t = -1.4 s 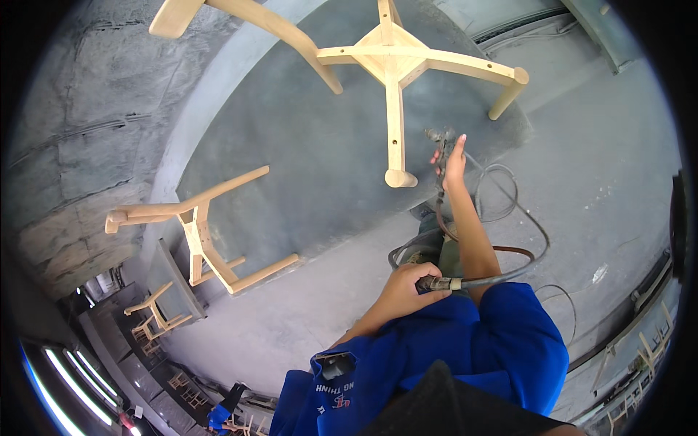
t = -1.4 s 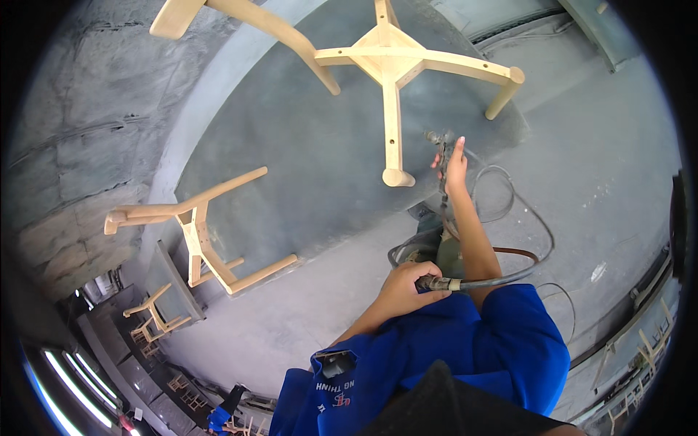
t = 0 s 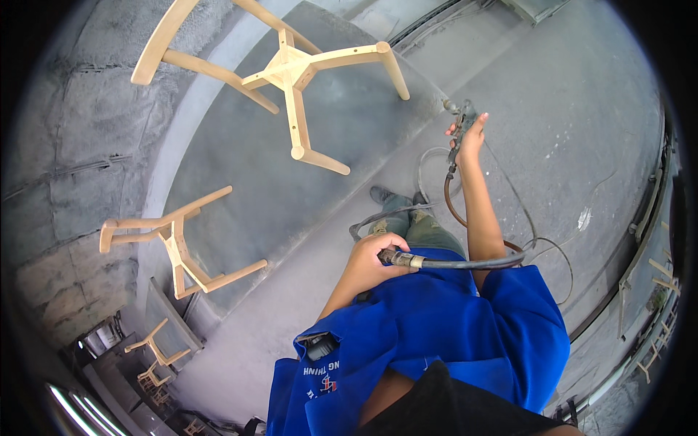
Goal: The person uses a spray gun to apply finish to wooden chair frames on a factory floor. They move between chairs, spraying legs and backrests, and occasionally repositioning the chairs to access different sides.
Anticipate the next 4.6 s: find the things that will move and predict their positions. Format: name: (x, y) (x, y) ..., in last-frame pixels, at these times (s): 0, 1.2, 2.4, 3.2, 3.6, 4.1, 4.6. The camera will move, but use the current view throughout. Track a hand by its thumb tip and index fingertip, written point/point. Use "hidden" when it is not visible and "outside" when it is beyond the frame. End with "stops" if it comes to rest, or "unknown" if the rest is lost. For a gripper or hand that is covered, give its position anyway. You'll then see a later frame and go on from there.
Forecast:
gray metal spray gun: (461, 128) (373, 194) (331, 116) (120, 132) (84, 82) hidden outside
gray and brown spray hoses: (464, 265) (376, 294) (326, 322) (275, 299) (206, 290) (260, 231) (368, 166)
left hand: (410, 268)/(405, 251) (331, 306)/(330, 289) (283, 300)/(286, 277) (252, 295)/(254, 274) (208, 295)/(207, 262) (230, 268)/(237, 241) (279, 222)/(294, 190)
right hand: (487, 114)/(458, 119) (365, 197)/(374, 195) (325, 131)/(345, 121) (124, 145)/(124, 123) (83, 98)/(98, 76) outside outside

